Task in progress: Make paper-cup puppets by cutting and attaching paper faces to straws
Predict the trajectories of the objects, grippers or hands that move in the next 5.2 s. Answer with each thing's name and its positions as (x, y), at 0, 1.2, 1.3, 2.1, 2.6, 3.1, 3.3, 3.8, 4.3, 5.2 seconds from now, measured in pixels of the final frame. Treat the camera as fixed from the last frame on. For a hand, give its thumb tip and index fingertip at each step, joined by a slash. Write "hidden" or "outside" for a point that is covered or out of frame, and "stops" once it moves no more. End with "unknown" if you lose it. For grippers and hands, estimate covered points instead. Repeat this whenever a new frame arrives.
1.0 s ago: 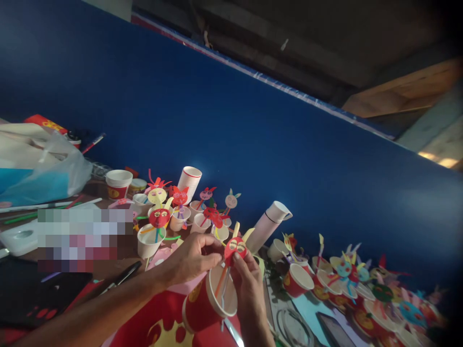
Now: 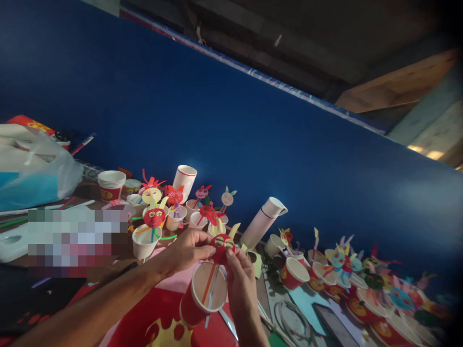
red paper-cup puppet with red face and yellow horns: (208, 285) (205, 256) (206, 256) (210, 259) (211, 254) (209, 240) (208, 238) (208, 242) (207, 247) (194, 262)
left hand: (218, 250)/(218, 255) (211, 228)/(206, 236) (212, 229)/(208, 236) (214, 245)/(218, 226) (215, 275)/(224, 236) (215, 256)/(221, 226) (213, 250)/(215, 219) (213, 255)/(222, 231) (212, 246)/(222, 229) (207, 242)/(215, 241)
right hand: (229, 250)/(224, 248) (201, 278)/(218, 236) (202, 276)/(218, 237) (222, 275)/(222, 234) (221, 273)/(225, 234) (217, 258)/(216, 265) (217, 260)/(217, 268) (221, 260)/(216, 256) (220, 256)/(219, 266) (209, 268)/(209, 280)

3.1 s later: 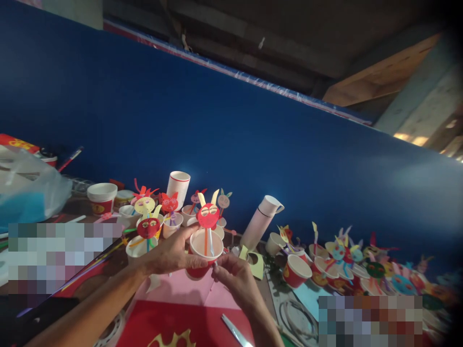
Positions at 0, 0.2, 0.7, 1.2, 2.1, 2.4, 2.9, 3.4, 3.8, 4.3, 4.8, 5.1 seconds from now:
red paper-cup puppet with red face and yellow horns: (205, 247) (204, 244) (205, 248) (204, 253) (191, 271) (191, 278) (195, 266) (194, 259) (216, 240) (214, 241) (217, 263) (221, 265)
left hand: (211, 263)/(217, 231) (209, 257)/(211, 224) (210, 262)/(218, 235) (208, 252)/(218, 233) (203, 248)/(212, 247) (203, 255)/(212, 255) (204, 242)/(210, 242) (201, 230)/(204, 238) (195, 219)/(202, 222) (205, 249)/(213, 234) (208, 269)/(223, 252) (213, 275)/(228, 252)
right hand: (214, 265)/(215, 271) (215, 266)/(217, 275) (220, 266)/(214, 262) (218, 262)/(218, 273) (208, 276)/(208, 288) (206, 280)/(207, 297) (211, 263)/(211, 274) (213, 260)/(212, 271) (233, 248)/(229, 254) (230, 250)/(226, 258) (250, 242)/(244, 237) (245, 240)/(242, 238)

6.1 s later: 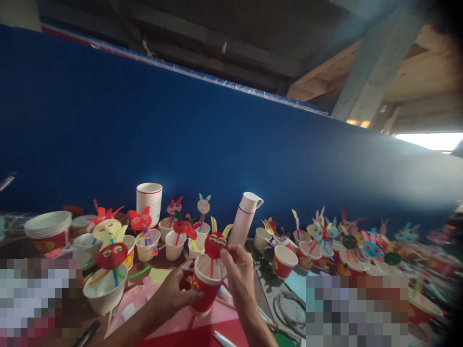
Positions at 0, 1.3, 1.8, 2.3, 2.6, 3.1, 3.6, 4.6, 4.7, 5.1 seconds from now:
red paper-cup puppet with red face and yellow horns: (208, 275) (195, 257) (191, 258) (195, 260) (195, 262) stops
left hand: (206, 294)/(214, 258) (185, 273)/(196, 250) (184, 285)/(198, 254) (194, 286)/(196, 251) (194, 287)/(194, 249) (196, 285)/(195, 250) (196, 288)/(199, 251) (193, 292)/(193, 257) (193, 293)/(192, 257) (196, 294)/(198, 256)
right hand: (223, 249)/(221, 255) (222, 250)/(220, 263) (204, 268)/(207, 277) (208, 276)/(207, 285) (206, 276)/(206, 281) (218, 269)/(211, 271) (198, 302)/(191, 289) (196, 298)/(186, 272) (196, 300)/(185, 267) (193, 300)/(184, 266)

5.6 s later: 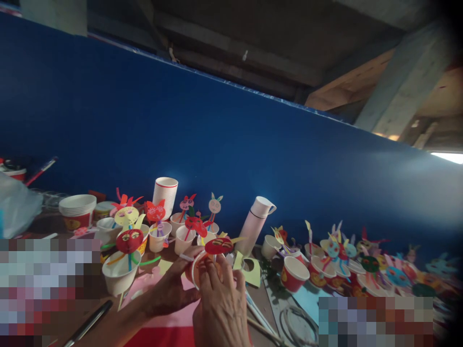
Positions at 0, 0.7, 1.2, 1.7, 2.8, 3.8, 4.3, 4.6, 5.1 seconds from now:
red paper-cup puppet with red face and yellow horns: (205, 262) (204, 262) (197, 279) (191, 281) (191, 290) (195, 288) (196, 291) (196, 291) (204, 278)
left hand: (203, 291)/(206, 248) (199, 291)/(210, 250) (187, 279)/(204, 274) (202, 257)/(204, 255) (202, 263)/(208, 265) (204, 264)/(208, 267) (206, 267)/(213, 265) (206, 269)/(212, 264) (187, 247)/(196, 246)
right hand: (199, 292)/(197, 262) (203, 289)/(197, 263) (194, 301)/(190, 281) (186, 304)/(185, 294) (206, 310)/(192, 303) (213, 299)/(210, 306) (221, 301)/(213, 312) (221, 301)/(212, 309) (228, 295)/(214, 297)

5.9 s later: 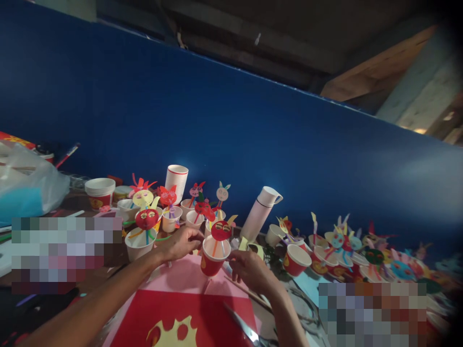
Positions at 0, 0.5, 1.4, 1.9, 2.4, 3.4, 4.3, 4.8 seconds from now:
red paper-cup puppet with red face and yellow horns: (215, 252) (215, 253) (210, 258) (210, 258) (210, 262) (209, 262) (206, 263) (204, 264)
left hand: (202, 245)/(206, 245) (204, 246)/(208, 247) (198, 252)/(200, 257) (199, 252)/(200, 257) (193, 246)/(200, 248) (200, 258)/(205, 237) (208, 248)/(212, 242) (208, 248)/(211, 244)
right hand: (235, 264)/(224, 266) (237, 268)/(221, 262) (227, 266)/(221, 275) (225, 268)/(221, 274) (232, 275)/(225, 270) (226, 276)/(223, 281) (228, 276)/(218, 277) (222, 278)/(216, 280)

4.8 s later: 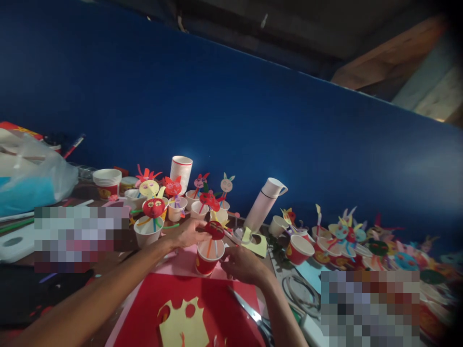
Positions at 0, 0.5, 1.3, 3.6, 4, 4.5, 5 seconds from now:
left hand: (213, 236)/(216, 232) (217, 238)/(217, 238) (215, 232)/(216, 233) (204, 234)/(214, 228) (199, 209)/(204, 209) (204, 221)/(204, 227) (203, 214)/(201, 222)

